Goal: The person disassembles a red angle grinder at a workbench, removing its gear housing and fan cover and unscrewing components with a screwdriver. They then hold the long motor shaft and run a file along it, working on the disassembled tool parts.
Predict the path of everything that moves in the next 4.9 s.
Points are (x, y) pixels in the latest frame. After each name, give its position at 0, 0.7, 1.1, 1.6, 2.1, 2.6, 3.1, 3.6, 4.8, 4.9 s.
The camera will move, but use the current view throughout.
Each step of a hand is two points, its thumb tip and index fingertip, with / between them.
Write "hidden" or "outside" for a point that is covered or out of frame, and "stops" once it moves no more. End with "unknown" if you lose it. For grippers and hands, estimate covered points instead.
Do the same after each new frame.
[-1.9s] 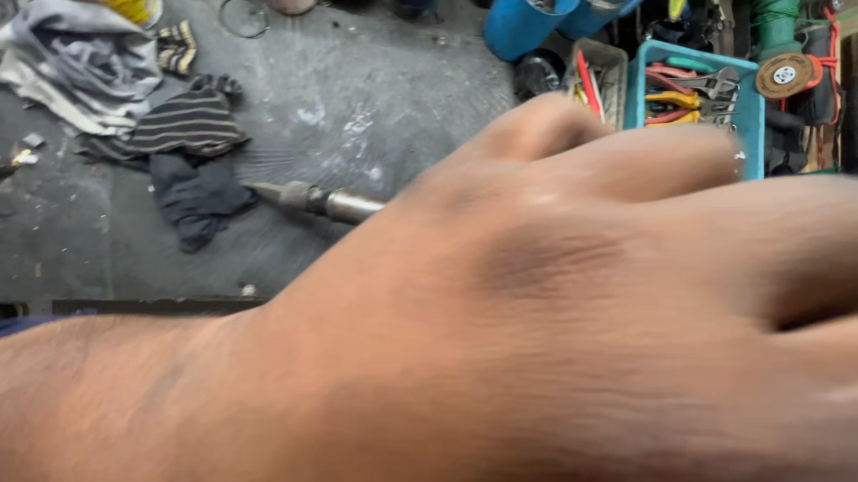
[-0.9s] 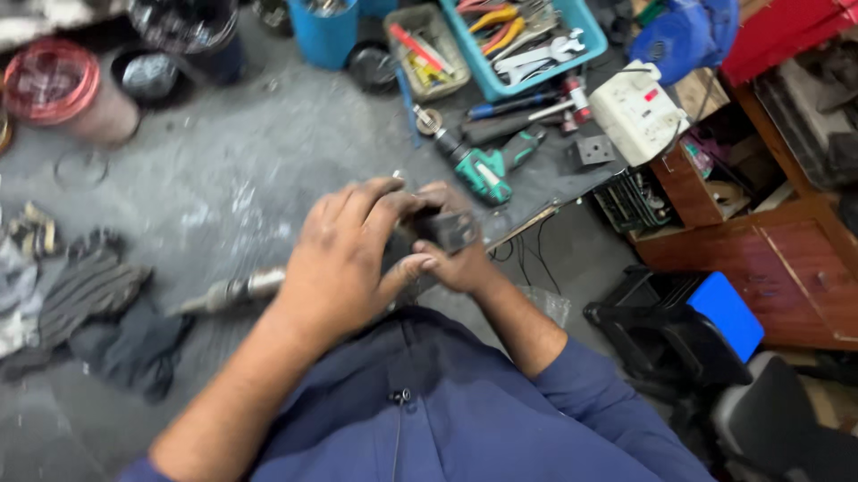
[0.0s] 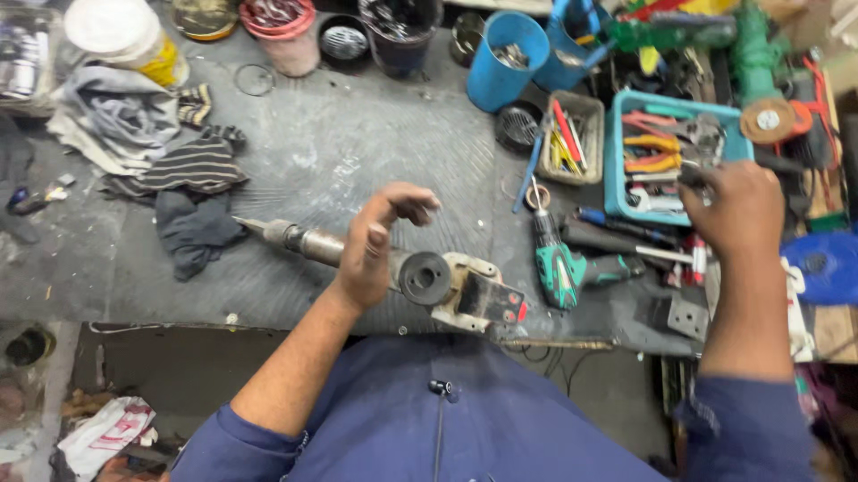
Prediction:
red and grey power tool with chisel bit: (409, 276) (393, 268) (374, 267) (369, 262) (377, 237) (384, 245) (390, 226) (385, 242) (392, 225) (397, 226)
silver pin spanner: (689, 177) (397, 203) (395, 261) (386, 242) (377, 279) (443, 208) (387, 268) (440, 201) (402, 190) (377, 194)
round black gear housing cap: (425, 277) (425, 277) (425, 277) (396, 268) (399, 239) (411, 249) (415, 218) (415, 246) (424, 217) (421, 207)
left hand: (372, 235)/(428, 201) (390, 214)/(397, 209) (402, 263)/(402, 241) (350, 286)/(389, 224) (339, 330)/(377, 324) (512, 179)/(484, 168) (347, 312)/(383, 317) (500, 165)/(471, 171) (384, 156)/(387, 160) (329, 221)/(362, 162)
right hand: (673, 184)/(688, 180) (455, 275)/(452, 249) (433, 280)/(443, 266) (388, 305)/(447, 236) (404, 280)/(447, 220) (407, 286)/(456, 231) (417, 267)/(457, 214) (410, 282)/(456, 229) (418, 264)/(462, 211) (425, 258)/(466, 204)

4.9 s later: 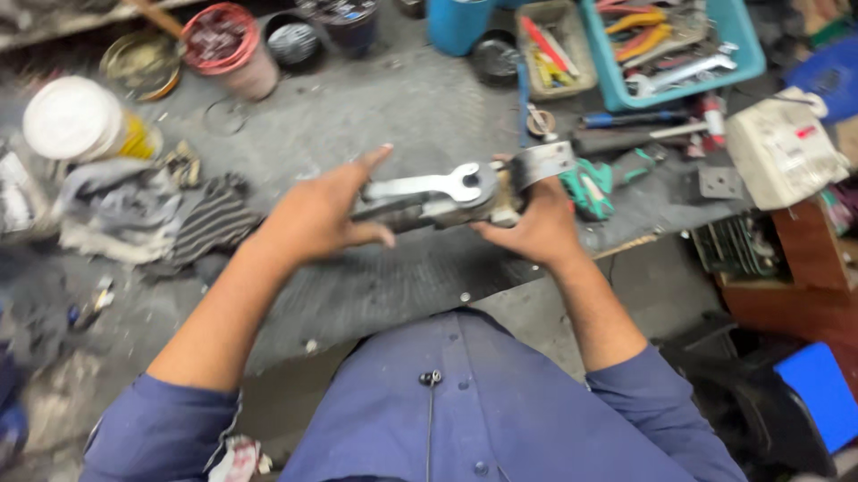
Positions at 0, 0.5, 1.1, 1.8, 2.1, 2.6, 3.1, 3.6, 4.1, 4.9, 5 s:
red and grey power tool with chisel bit: (440, 209) (490, 212) (435, 204) (447, 214) (437, 205) (441, 224) (492, 239) (446, 230) stops
silver pin spanner: (413, 186) (494, 192) (451, 233) (424, 190) (503, 232) (435, 192) (569, 202) (369, 125) (360, 115) (378, 114) (378, 114)
round black gear housing cap: (472, 183) (480, 205) (476, 192) (479, 193) (493, 185) (482, 212) (448, 178) (419, 150) (447, 147) (445, 132) (439, 120)
left hand: (379, 231)/(385, 161) (617, 141)/(644, 73) (415, 289)/(441, 266) (378, 184)/(371, 181) (466, 284)/(509, 281) (417, 158)/(403, 164) (529, 210)/(536, 187) (382, 116)/(389, 108) (369, 116)/(366, 117) (441, 110)/(431, 113) (427, 89)/(420, 92)
right hand: (478, 227)/(498, 161) (474, 232)/(505, 167) (474, 236)/(497, 171) (481, 230)/(506, 164) (475, 236)/(499, 170) (483, 248)/(506, 179) (478, 250)/(495, 202) (477, 253)/(504, 188) stops

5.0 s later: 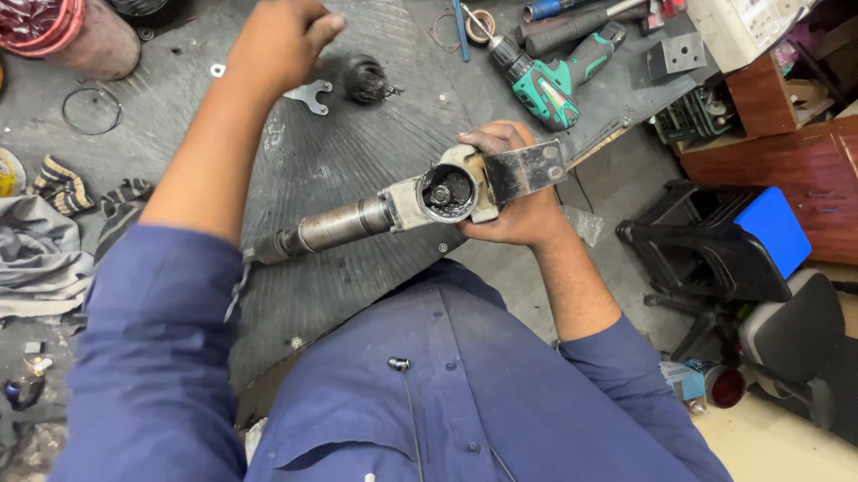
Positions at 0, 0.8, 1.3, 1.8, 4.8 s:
red and grey power tool with chisel bit: (408, 205) (429, 162) (422, 136) (423, 133) (424, 150)
dark grey rag: (215, 311) (215, 311) (215, 311) (185, 283) (193, 270)
left hand: (342, 25)/(334, 30) (407, 215)/(390, 182) (255, 234)/(229, 217) (207, 300)/(194, 300) (402, 119)/(413, 96)
right hand: (458, 218)/(463, 141) (455, 170)/(465, 102) (450, 111)/(459, 90) (481, 85)/(470, 75) outside

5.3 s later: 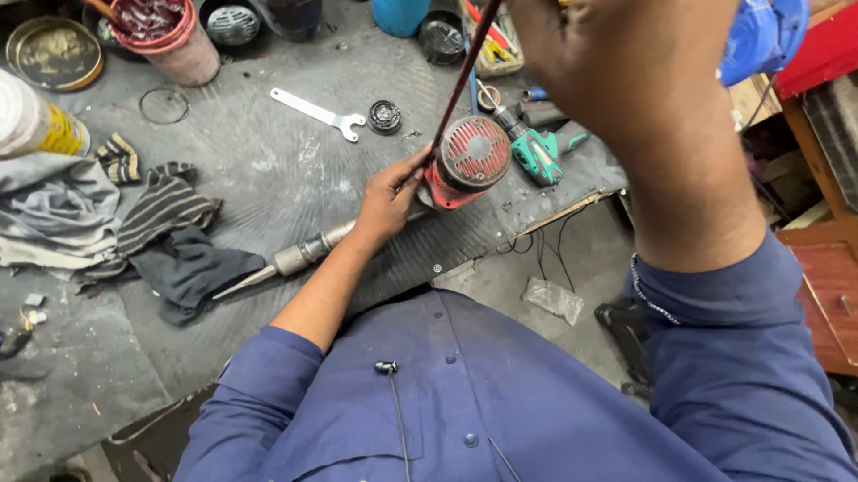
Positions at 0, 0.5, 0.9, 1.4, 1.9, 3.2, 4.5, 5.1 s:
dark red T-handle wrench: (464, 74) (450, 91) (453, 96) hidden hidden (470, 61) (480, 15) (472, 19)
left hand: (421, 173)/(428, 148) (424, 182)/(426, 149) (424, 184)/(427, 149) (456, 213)/(415, 133) (458, 212)/(433, 151) (457, 149)/(453, 84) (481, 100)/(472, 36) (476, 103)/(469, 50)

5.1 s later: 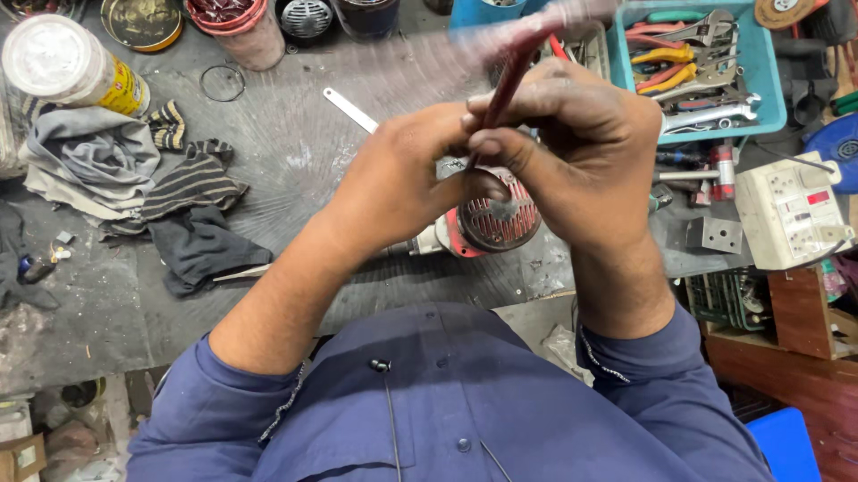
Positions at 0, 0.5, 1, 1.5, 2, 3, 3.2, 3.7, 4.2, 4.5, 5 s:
dark red T-handle wrench: (501, 96) (513, 107) (506, 112) (493, 108) (492, 92) (623, 95) (541, 136) (514, 156) (527, 172) stops
black bolt: hidden hidden hidden hidden hidden (388, 109) (411, 111) (424, 115) stops
green cordless drill: (658, 199) (658, 199) (658, 199) (658, 199) (658, 199) (658, 199) (658, 199) (658, 199) (658, 199) (658, 199) (599, 198)
left hand: (493, 185)/(498, 125) (486, 188)/(480, 138) (482, 189)/(484, 147) (478, 184)/(482, 156) (450, 207)/(460, 172) (401, 110)/(397, 98) (405, 108)/(407, 98) (475, 249)/(476, 160) (448, 235)/(457, 182) (323, 201)/(282, 146) (308, 229)/(302, 196)
right hand: (468, 137)/(481, 93) (462, 156)/(475, 117) (459, 171)/(471, 108) (482, 166)/(476, 115) (458, 160)/(465, 124) (617, 144)/(622, 115) (549, 174)/(548, 144) (536, 181)/(528, 161) (565, 214)/(534, 162) (537, 174)/(542, 153) (553, 210)/(573, 159)

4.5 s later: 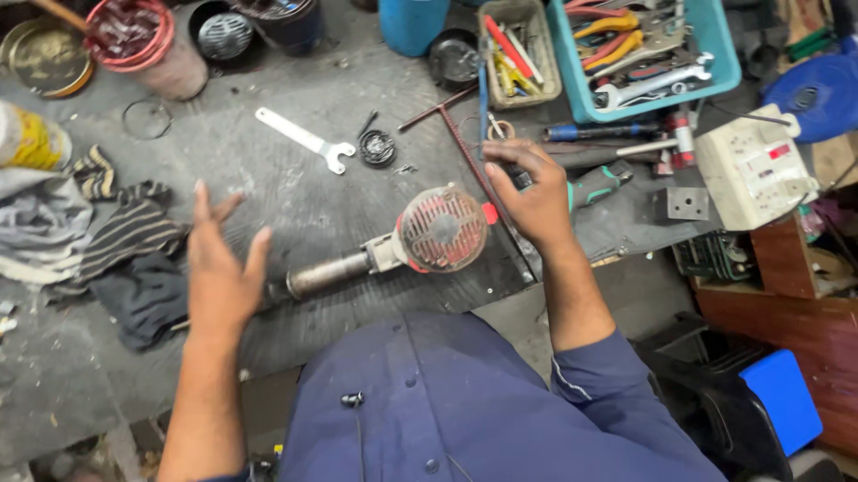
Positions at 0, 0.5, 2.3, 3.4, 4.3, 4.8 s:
red and grey power tool with chisel bit: (397, 248) (397, 248) (359, 284) (359, 313) (378, 287) (381, 284)
green cordless drill: (579, 191) (548, 198) (491, 299) (491, 299) (491, 299) hidden
red-handled screwdriver: hidden hidden hidden (459, 215) (424, 207) (442, 217)
left hand: (269, 235)/(213, 186) (259, 266)/(245, 235) (399, 330)/(364, 212) (364, 244)/(436, 220) (432, 309)/(416, 180) (430, 308)/(428, 198)
right hand: (488, 176)/(490, 152) (515, 204)/(527, 150) unknown

